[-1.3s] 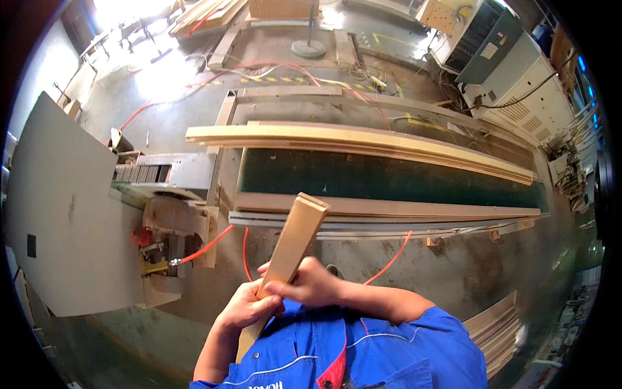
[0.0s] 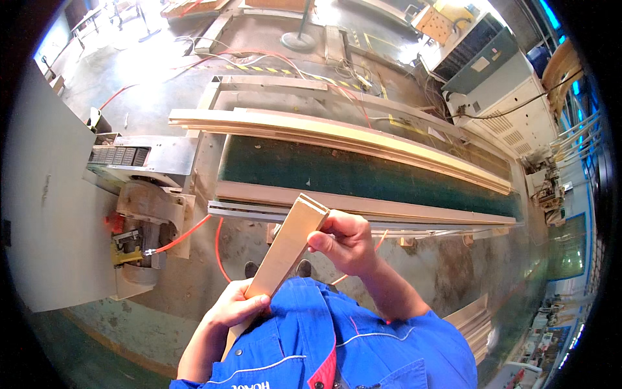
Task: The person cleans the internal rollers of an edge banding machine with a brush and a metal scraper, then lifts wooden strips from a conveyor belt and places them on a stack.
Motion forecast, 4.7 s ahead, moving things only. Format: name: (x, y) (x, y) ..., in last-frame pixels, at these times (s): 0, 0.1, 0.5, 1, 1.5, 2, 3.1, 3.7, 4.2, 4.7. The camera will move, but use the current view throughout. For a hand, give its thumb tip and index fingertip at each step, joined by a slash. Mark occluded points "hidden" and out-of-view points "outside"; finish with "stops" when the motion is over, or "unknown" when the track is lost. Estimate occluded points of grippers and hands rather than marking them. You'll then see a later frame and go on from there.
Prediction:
long wooden strip: (275, 266) (268, 262) (265, 276) (273, 283) (272, 284) (248, 166) (458, 227) (451, 217) (432, 212) (430, 209)
left hand: (267, 301)/(269, 299) (258, 300)/(267, 302) (269, 240)/(273, 229) (289, 229)/(293, 233) (283, 231)/(288, 233) (216, 303)/(214, 309) (323, 265)/(309, 243) (355, 227)/(346, 208) (356, 213)/(357, 196) (356, 207)/(356, 191)
right hand: (311, 239)/(303, 225) (307, 237)/(294, 203) (286, 237)/(289, 223) (291, 257)/(291, 236) (290, 256)/(287, 233) (337, 112)/(330, 117) (468, 227)/(464, 219) (446, 213)/(442, 217) (416, 235)/(412, 237) (402, 213)/(396, 216)

